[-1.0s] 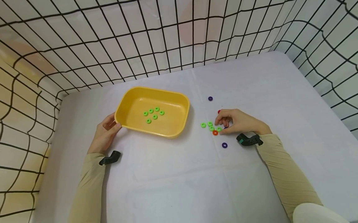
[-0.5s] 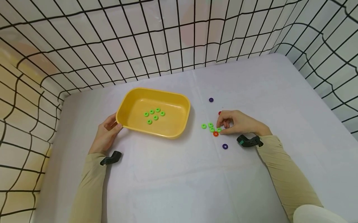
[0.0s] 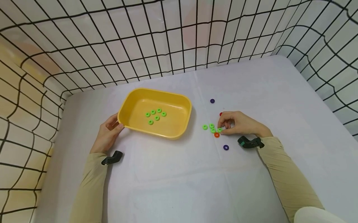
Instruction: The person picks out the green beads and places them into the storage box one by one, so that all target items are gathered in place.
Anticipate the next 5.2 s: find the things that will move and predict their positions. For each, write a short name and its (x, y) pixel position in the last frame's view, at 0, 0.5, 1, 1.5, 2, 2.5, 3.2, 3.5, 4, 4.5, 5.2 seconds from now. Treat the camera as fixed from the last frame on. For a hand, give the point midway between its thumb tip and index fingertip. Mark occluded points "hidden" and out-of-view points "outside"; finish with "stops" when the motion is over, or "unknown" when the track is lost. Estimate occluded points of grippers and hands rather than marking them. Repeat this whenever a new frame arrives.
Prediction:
green ring bead: (220, 130) (208, 109) (170, 106) (170, 107) (169, 109) stops
right hand: (223, 131) (210, 111) (173, 106) (170, 111) (169, 110) (170, 107) (211, 115) (218, 125) (216, 132) (217, 131) (218, 130)

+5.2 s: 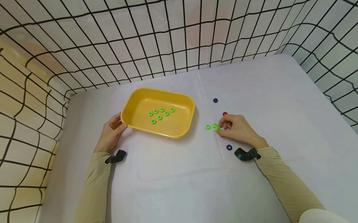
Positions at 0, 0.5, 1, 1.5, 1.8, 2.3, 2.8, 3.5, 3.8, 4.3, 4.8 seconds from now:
green ring bead: (218, 128) (217, 120) (174, 104) (157, 125) (159, 127) stops
right hand: (221, 130) (219, 122) (177, 107) (160, 125) (162, 128) (160, 128) (164, 118) (219, 122) (218, 123) (217, 126) (217, 126)

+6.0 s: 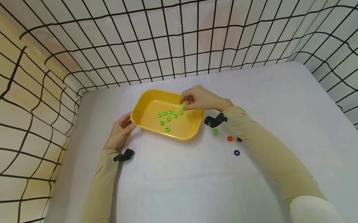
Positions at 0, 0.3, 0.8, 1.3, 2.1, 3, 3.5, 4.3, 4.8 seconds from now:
green ring bead: (182, 107) (173, 118) (172, 126) stops
green ring bead: (216, 131) (216, 131) (216, 131) (216, 131) (216, 131) (216, 130) (216, 130) (178, 113) (178, 121)
right hand: (185, 108) (175, 120) (175, 127) (174, 122) (218, 125) (218, 132) (218, 132) (182, 115) (181, 123)

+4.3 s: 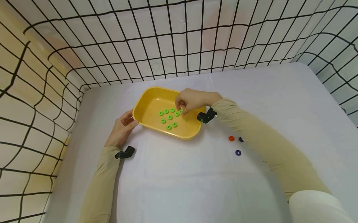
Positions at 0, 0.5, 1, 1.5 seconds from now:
green ring bead: (181, 111) (181, 120) stops
right hand: (184, 114) (183, 122) (184, 122) (187, 99)

